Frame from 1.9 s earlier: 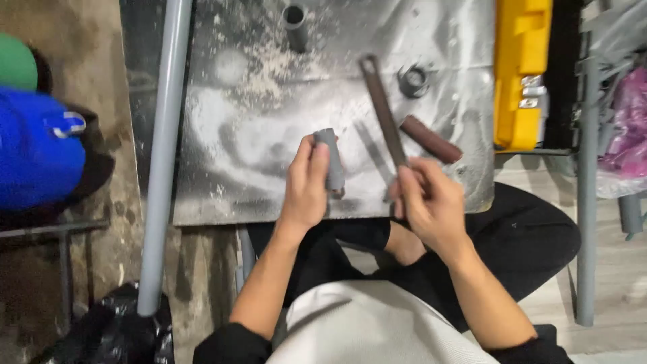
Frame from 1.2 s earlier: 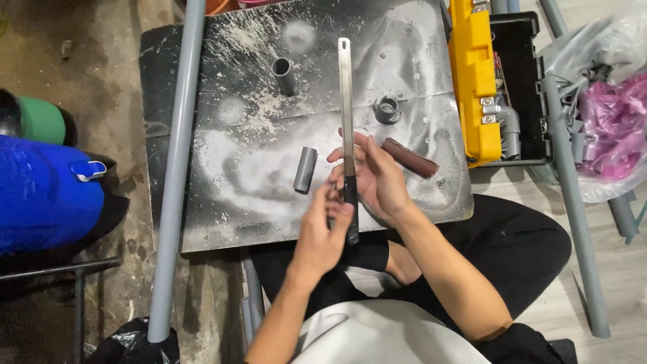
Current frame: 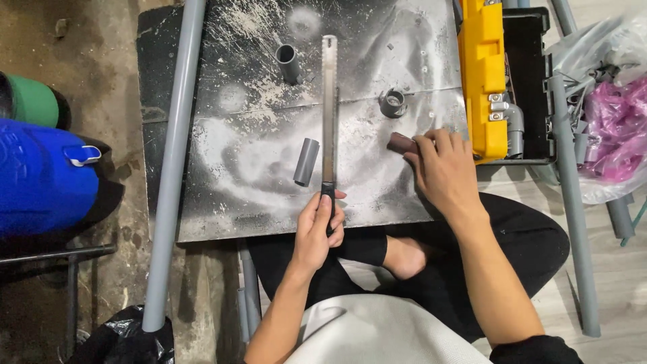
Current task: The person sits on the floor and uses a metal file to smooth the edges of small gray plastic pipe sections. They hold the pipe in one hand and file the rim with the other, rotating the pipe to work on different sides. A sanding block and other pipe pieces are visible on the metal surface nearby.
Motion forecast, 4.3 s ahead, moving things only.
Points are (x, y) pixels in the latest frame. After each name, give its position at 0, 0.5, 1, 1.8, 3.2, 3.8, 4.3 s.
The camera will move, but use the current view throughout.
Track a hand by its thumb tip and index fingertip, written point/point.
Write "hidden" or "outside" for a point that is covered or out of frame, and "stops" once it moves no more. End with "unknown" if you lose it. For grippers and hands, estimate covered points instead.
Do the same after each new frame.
long metal file with black handle: (330, 131) (349, 144) (356, 140) (356, 148) (354, 152) (355, 159) (357, 166)
brown sandpaper roll: (412, 148) (383, 126) (408, 154) (406, 148) (357, 194) (372, 174) (387, 172)
left hand: (324, 197)/(345, 196) (336, 205)/(353, 214) (332, 202)/(347, 209) (343, 216)/(338, 204) (341, 216)/(338, 204) (341, 222)/(337, 209) (341, 233)/(335, 215)
right hand: (405, 152)/(416, 138) (377, 131)/(373, 117) (403, 158)/(410, 142) (345, 240)/(335, 202) (355, 194)/(349, 185) (369, 171)/(357, 161) (378, 171)/(372, 160)

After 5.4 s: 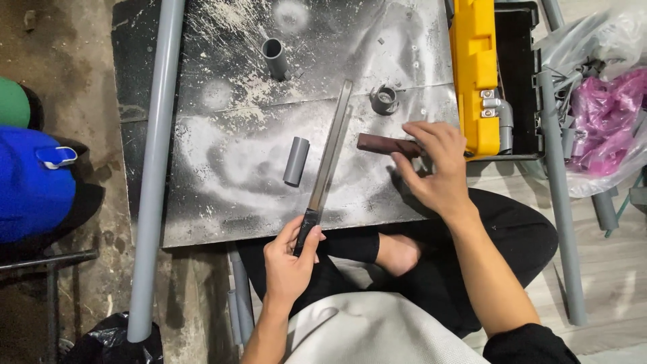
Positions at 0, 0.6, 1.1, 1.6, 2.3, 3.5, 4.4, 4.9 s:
long metal file with black handle: (327, 168) (326, 168) (327, 167) (327, 166) (337, 167) (344, 145) (350, 167) (360, 168)
short gray plastic pipe section: (295, 162) (295, 162) (295, 162) (295, 162) (295, 162) (295, 162) (307, 176) (307, 174)
brown sandpaper roll: (388, 146) (390, 158) (397, 145) (390, 150) (377, 167) (397, 129) stops
left hand: (319, 232)/(313, 217) (318, 231)/(312, 215) (319, 232)/(314, 215) (321, 230)/(315, 214) (320, 235)/(316, 218) (365, 232)/(357, 213) (322, 188)/(309, 168) (312, 185)/(308, 167)
right hand: (395, 158)/(404, 127) (371, 153)/(393, 161) (373, 158)/(400, 152) (369, 170)/(390, 125) (374, 172)/(373, 154) (346, 205)/(337, 208) (374, 224)/(368, 206) (378, 225)/(375, 212)

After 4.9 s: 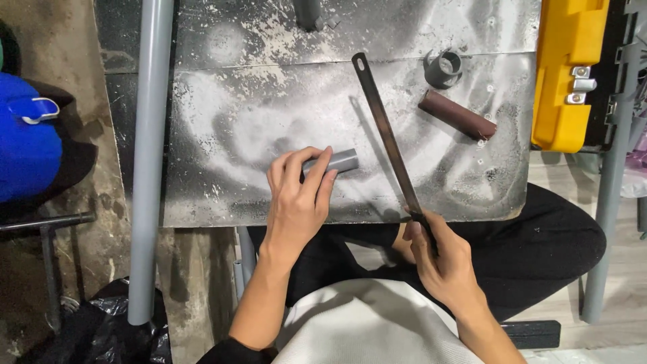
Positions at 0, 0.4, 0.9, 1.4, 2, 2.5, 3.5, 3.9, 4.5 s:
long metal file with black handle: (396, 156) (400, 158) (399, 159) (400, 161) (393, 163) (341, 166) (330, 156) (329, 154) (328, 150)
short gray plastic pipe section: (332, 164) (335, 165) (339, 182) (336, 192) (334, 183) stops
left hand: (335, 172)/(332, 150) (343, 175)/(336, 149) (346, 190)/(334, 159) (344, 194)/(333, 169) (351, 201)/(325, 163) (296, 190)/(300, 186) (389, 136)/(367, 139) (388, 129)/(363, 138) (387, 127)/(363, 134)
right hand: (411, 230)/(408, 213) (415, 232)/(410, 213) (417, 234)/(412, 212) (416, 233)/(411, 216) (412, 238)/(412, 216) (388, 244)/(387, 215) (371, 221)/(369, 201) stops

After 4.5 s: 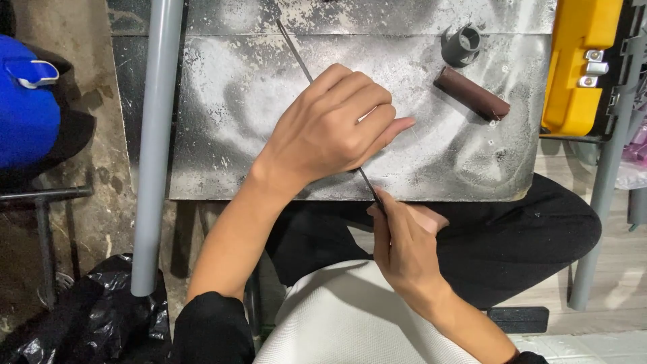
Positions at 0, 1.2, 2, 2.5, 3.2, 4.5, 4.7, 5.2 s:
long metal file with black handle: (341, 134) (341, 137) (337, 145) (344, 141) (346, 133) (361, 99) (359, 101) (361, 110)
short gray plastic pipe section: (353, 168) (353, 168) (353, 168) (353, 168) hidden (365, 128) stops
left hand: (407, 112)/(382, 119) (398, 113)/(376, 124) (382, 108)/(366, 121) (326, 135)/(327, 121) (413, 111)/(373, 123) (365, 129)/(371, 105) (363, 133)/(369, 107) (362, 133)/(368, 110)
right hand: (377, 214)/(378, 188) (375, 214)/(377, 192) (378, 214)/(376, 188) (376, 212)/(380, 188) (366, 215)/(372, 188) (392, 181)/(382, 158) (389, 181)/(381, 158) (387, 180)/(382, 163)

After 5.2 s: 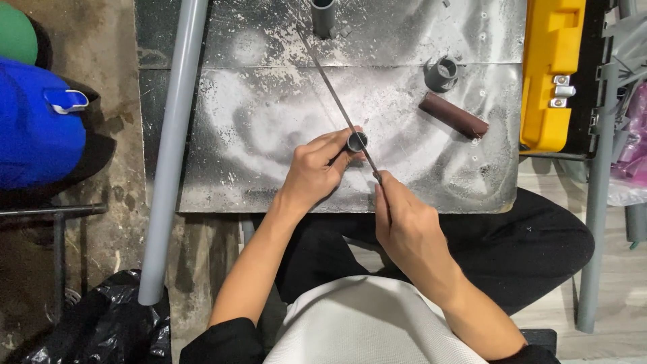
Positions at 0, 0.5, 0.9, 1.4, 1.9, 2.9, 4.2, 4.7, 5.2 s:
left hand: (356, 150)/(359, 130) (355, 147)/(358, 126) (301, 129)/(315, 121) (403, 96)/(400, 78) (408, 106)/(390, 107) (408, 98)/(371, 119) (409, 102)/(368, 118) (414, 107)/(369, 119) (404, 101)/(369, 123)

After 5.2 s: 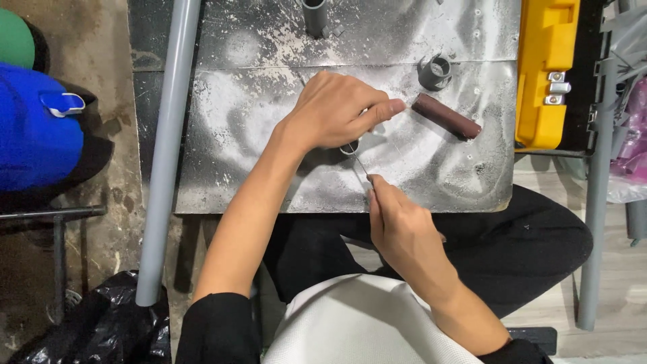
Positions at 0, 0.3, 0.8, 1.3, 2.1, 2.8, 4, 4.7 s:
long metal file with black handle: (343, 134) (345, 131) (352, 124) (460, 128) (371, 67) outside outside outside
short gray plastic pipe section: (349, 149) (349, 149) (348, 161) (320, 157) (330, 103) (331, 56) (361, 61) (361, 61)
left hand: (398, 106)/(363, 127) (328, 137)/(333, 120) (347, 164)/(346, 146) (319, 143)/(310, 154) (330, 102)/(326, 64) (317, 53)/(323, 16) (335, 64)/(340, 32) (354, 88)/(342, 35)
right hand: (369, 190)/(363, 172) (369, 191)/(364, 174) (378, 205)/(362, 193) (468, 193)/(451, 180) (407, 144)/(394, 138) (399, 72)/(376, 75) (391, 68)/(393, 97) (394, 68)/(389, 74)

